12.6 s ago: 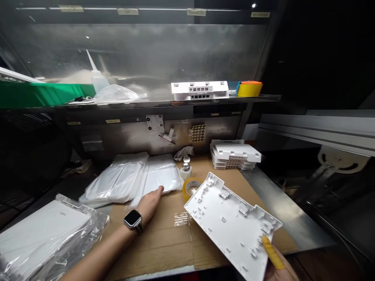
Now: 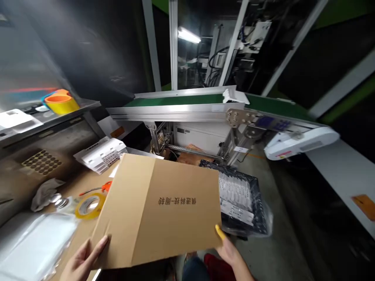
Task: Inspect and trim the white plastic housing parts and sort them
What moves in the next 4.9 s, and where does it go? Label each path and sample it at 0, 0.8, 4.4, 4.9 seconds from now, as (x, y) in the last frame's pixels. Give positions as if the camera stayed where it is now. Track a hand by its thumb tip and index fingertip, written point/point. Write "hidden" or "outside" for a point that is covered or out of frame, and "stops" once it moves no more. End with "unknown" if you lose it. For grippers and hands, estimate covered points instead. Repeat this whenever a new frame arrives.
brown cardboard sheet with printed characters: (161, 209) (227, 191) (223, 190) (223, 190)
large clear plastic liner bag: (246, 205) (246, 205) (226, 172) (224, 176)
right hand: (216, 227)/(210, 228) (263, 219)/(264, 211) unknown

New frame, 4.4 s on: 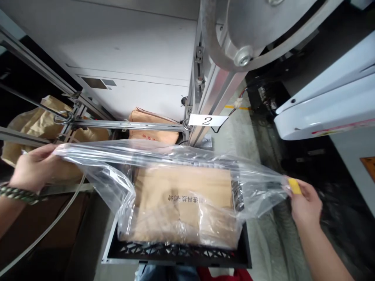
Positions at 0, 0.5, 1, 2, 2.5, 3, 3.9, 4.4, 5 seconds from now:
large clear plastic liner bag: (176, 183) (171, 192) (175, 192) (175, 201) (183, 201) (184, 205) (184, 201) stops

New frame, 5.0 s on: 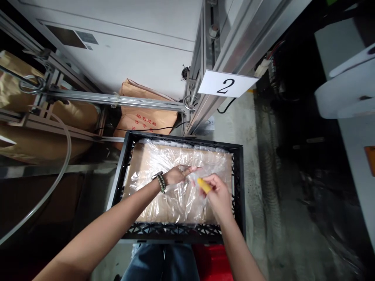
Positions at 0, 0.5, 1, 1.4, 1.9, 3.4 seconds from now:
left hand: (195, 170)/(200, 172) (196, 174)/(196, 176) (190, 176)/(188, 175) (180, 175)/(175, 177) (206, 174)/(203, 174) (197, 173)/(197, 172)
right hand: (198, 181)/(200, 184) (199, 165)/(198, 167) (204, 171)/(207, 175) (205, 177)/(203, 179) (207, 174)/(207, 178) (201, 173)/(194, 167)

